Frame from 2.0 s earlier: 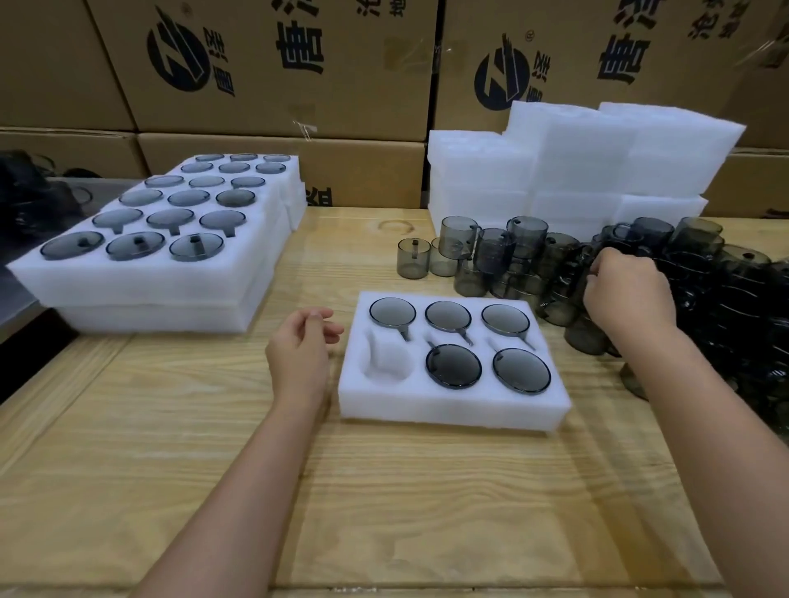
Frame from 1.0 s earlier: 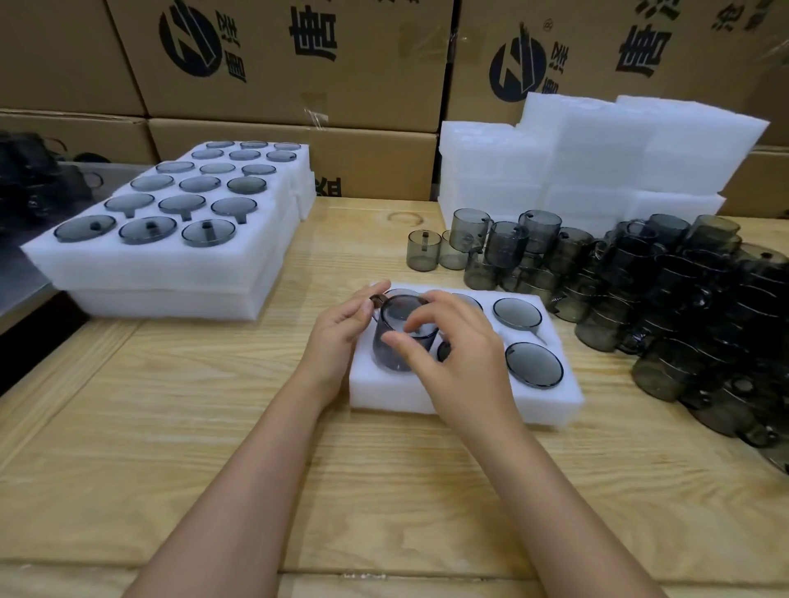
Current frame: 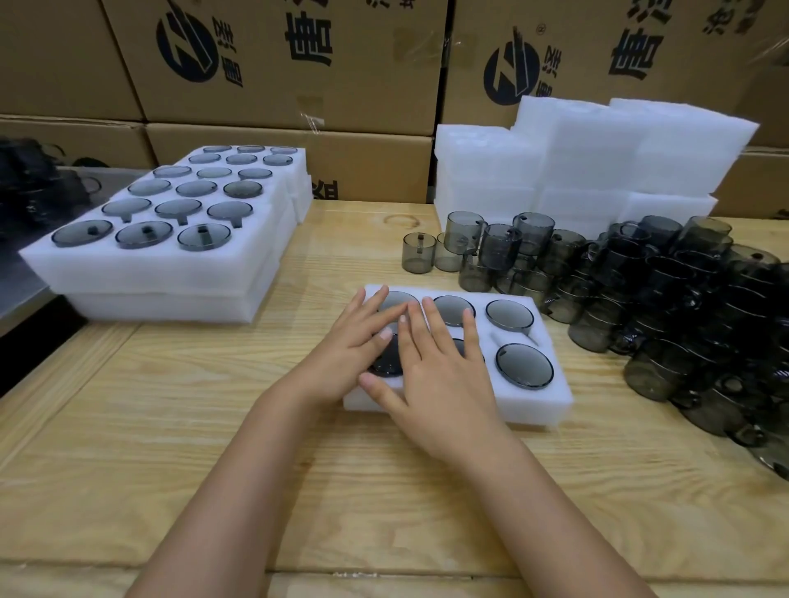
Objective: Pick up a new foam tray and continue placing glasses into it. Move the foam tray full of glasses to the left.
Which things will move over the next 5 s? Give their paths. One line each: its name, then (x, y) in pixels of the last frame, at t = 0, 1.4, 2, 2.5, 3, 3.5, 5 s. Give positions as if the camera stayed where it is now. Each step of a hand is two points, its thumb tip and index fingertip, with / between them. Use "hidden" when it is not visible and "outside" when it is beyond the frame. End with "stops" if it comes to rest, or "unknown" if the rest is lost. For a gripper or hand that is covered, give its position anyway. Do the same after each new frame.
white foam tray: (459, 360) (428, 290) (367, 205) (353, 201) stops
white foam tray: (486, 145) (486, 145) (486, 145) (486, 145) (486, 145) (474, 144) (422, 364)
smoky glass mug: (387, 355) (364, 308) (331, 203) (321, 195) stops
left hand: (391, 327)/(409, 296) (320, 321)/(330, 316) (344, 323)/(350, 322) (349, 328)/(351, 325) (345, 323)/(349, 320) (341, 316)/(343, 312) (339, 324)/(331, 293)
right hand: (363, 369)/(401, 300) (414, 372)/(422, 299) (360, 228)/(367, 198) (354, 213)/(351, 195) (369, 177)/(373, 157) (454, 156)/(460, 148) (471, 227)/(472, 211)

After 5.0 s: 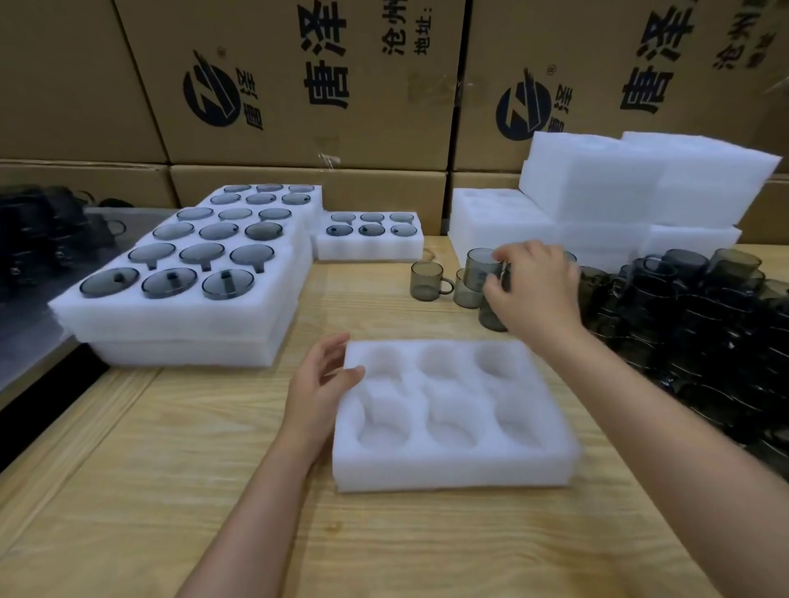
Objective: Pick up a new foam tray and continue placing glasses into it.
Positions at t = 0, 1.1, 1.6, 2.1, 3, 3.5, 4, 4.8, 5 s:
white foam tray: (449, 413) (468, 421) stops
smoky glass mug: (485, 270) (380, 335) (400, 356) (399, 364) (400, 370) (406, 361) stops
smoky glass mug: (520, 283) (520, 283) (520, 283) (520, 283) (520, 283) (520, 285) (502, 283) (462, 354) (465, 356)
left hand: (363, 373)/(354, 339) (380, 370)/(365, 325) (378, 373)/(379, 331) (366, 349)/(385, 333) (390, 341)/(390, 315) (395, 368)/(400, 326) (392, 325)/(397, 294) (430, 344)/(464, 336) (434, 341)/(467, 338)
right hand: (496, 270)/(496, 253) (376, 330)/(379, 342) (375, 347)/(387, 307) (366, 363)/(379, 330) (402, 327)/(410, 336) (509, 292)/(523, 272) (498, 272)/(514, 292) (432, 330)/(460, 316) (441, 335)/(464, 328)

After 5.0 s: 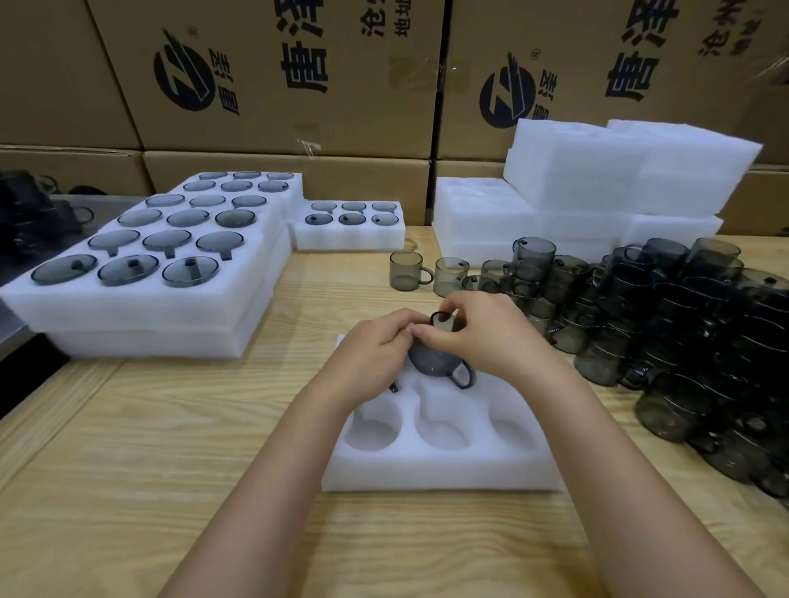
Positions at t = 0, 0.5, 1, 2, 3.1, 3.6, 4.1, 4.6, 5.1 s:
white foam tray: (444, 413) (444, 413) (444, 413) (422, 405) stops
smoky glass mug: (436, 345) (443, 351) (431, 358) (418, 348) stops
smoky glass mug: (406, 270) (406, 270) (406, 270) (403, 268) (483, 329) (483, 344) (480, 347) stops
left hand: (405, 329)/(437, 326) (429, 304)/(436, 337) (410, 341)/(421, 308) (342, 348)/(353, 309) (440, 307)/(467, 280) (467, 321)/(467, 313) (462, 350)/(466, 320) (320, 325)/(326, 310) (330, 331)/(342, 322)
right hand: (410, 323)/(436, 317) (439, 305)/(422, 319) (415, 338)/(429, 308) (423, 273)/(419, 254) (477, 330)/(467, 288) (465, 339)/(448, 300) (458, 328)/(452, 304) (519, 294)/(534, 276) (551, 286)/(558, 271)

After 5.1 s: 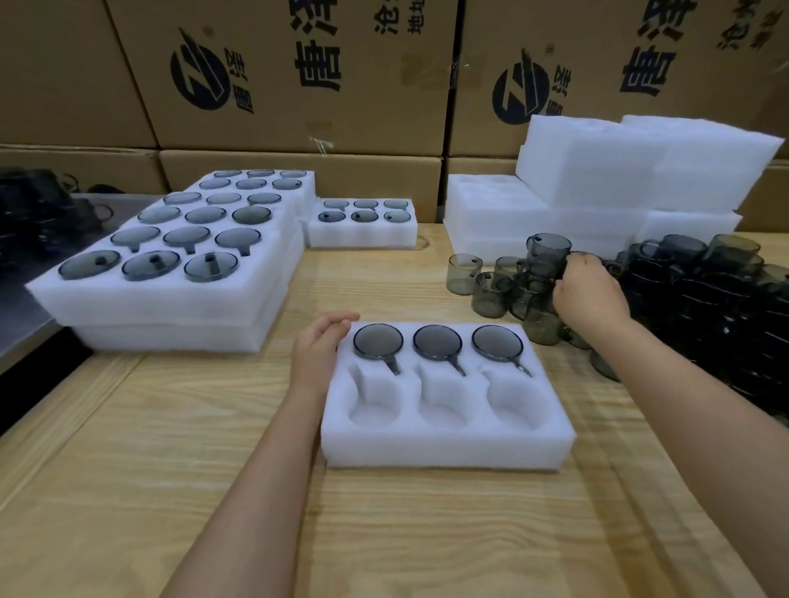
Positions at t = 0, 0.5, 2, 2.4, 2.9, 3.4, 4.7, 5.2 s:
smoky glass mug: (579, 276) (491, 292) (375, 392) (375, 392) (375, 399) (385, 396) hidden hidden
smoky glass mug: (619, 355) (619, 355) (619, 355) (619, 355) (619, 355) (619, 355) (577, 364) (453, 365)
left hand: (346, 326)/(359, 317) (350, 329)/(359, 316) (347, 372)/(372, 336) (347, 335)/(347, 303) (363, 330)/(366, 307) (387, 346)/(373, 306) (423, 339)/(427, 339) (416, 340)/(426, 322)
right hand: (567, 282)/(573, 267) (500, 297)/(495, 281) (360, 408)/(357, 350) (365, 328)/(378, 305) (378, 337)/(380, 311) (389, 316)/(391, 304) (555, 366)/(581, 377) (446, 386)/(434, 316)

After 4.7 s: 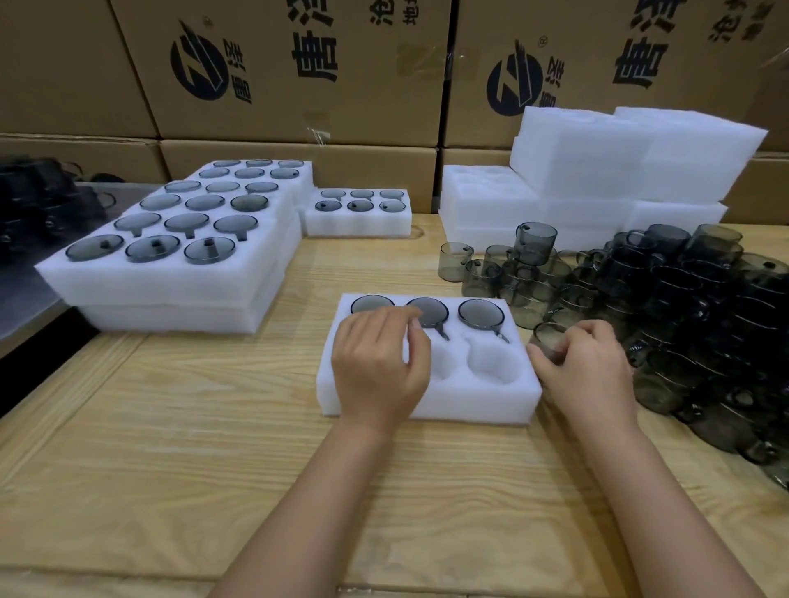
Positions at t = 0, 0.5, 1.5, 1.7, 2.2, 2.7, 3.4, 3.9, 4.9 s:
smoky glass mug: (555, 344) (431, 340) (429, 345) (438, 359) (439, 360) (439, 360) (415, 347) (415, 347) hidden
smoky glass mug: (663, 383) (663, 383) (663, 383) (663, 383) (663, 383) (663, 383) (652, 371) (552, 371) (495, 340)
left hand: (407, 317)/(411, 319) (399, 318)/(411, 302) (405, 318)/(412, 313) (417, 270)/(408, 256) (443, 313)/(405, 290) (479, 369)/(451, 303) (478, 349)/(465, 328) (448, 351)/(454, 333) (482, 361)/(460, 342)
right hand: (536, 346)/(559, 358) (427, 360)/(417, 295) (409, 355)/(393, 305) (423, 287)/(430, 266) (409, 347)/(419, 286) (492, 275)/(456, 275) (595, 354)/(634, 358) (531, 354)/(560, 366) (471, 348)/(483, 297)

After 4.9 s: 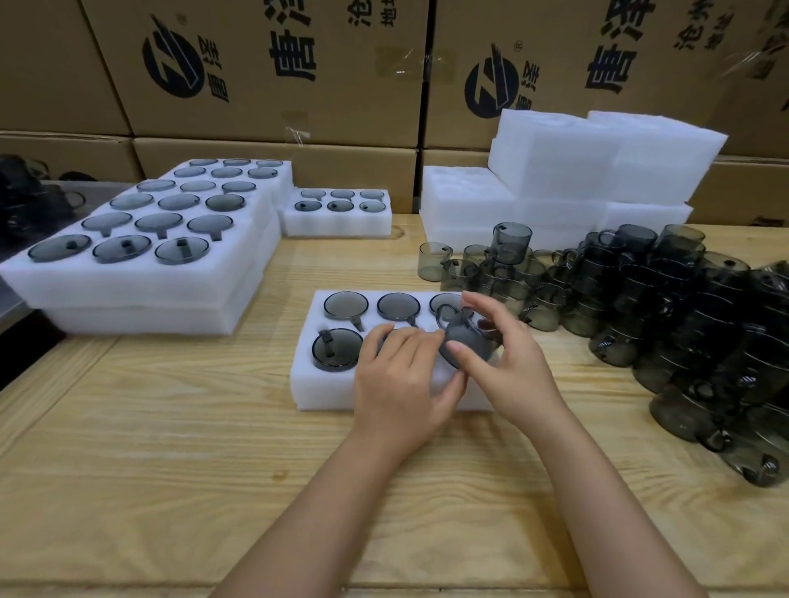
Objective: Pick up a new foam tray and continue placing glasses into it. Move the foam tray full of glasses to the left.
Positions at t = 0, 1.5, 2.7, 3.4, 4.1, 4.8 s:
white foam tray: (398, 351) (398, 351) (377, 280) (334, 174) (334, 184) (334, 184)
white foam tray: (467, 190) (467, 190) (467, 190) (467, 190) (466, 186) (403, 365)
smoky glass mug: (345, 306) (345, 306) (328, 236) (308, 153) (305, 160) (305, 160)
smoky glass mug: (398, 307) hidden (380, 241) (339, 155) (337, 163) (337, 163)
smoky glass mug: (448, 305) (448, 305) (427, 240) (372, 158) (369, 166) (369, 166)
smoky glass mug: (337, 349) (337, 349) (319, 271) (301, 162) (300, 169) (300, 169)
smoky glass mug: hidden hidden (383, 280) (335, 166) (335, 173) (335, 173)
smoky glass mug: (469, 338) (462, 350) (447, 283) (373, 170) (370, 176) (370, 176)
left hand: (457, 359)/(436, 340) (434, 300)/(421, 267) (276, 303)/(285, 307) (320, 332)/(311, 341) (311, 333)/(307, 338) (279, 315)/(295, 314)
right hand: (446, 346)/(457, 295) (459, 296)/(475, 301) (417, 340)/(410, 285) (356, 194)/(347, 171) (440, 201)/(450, 200) (478, 388)/(481, 378)

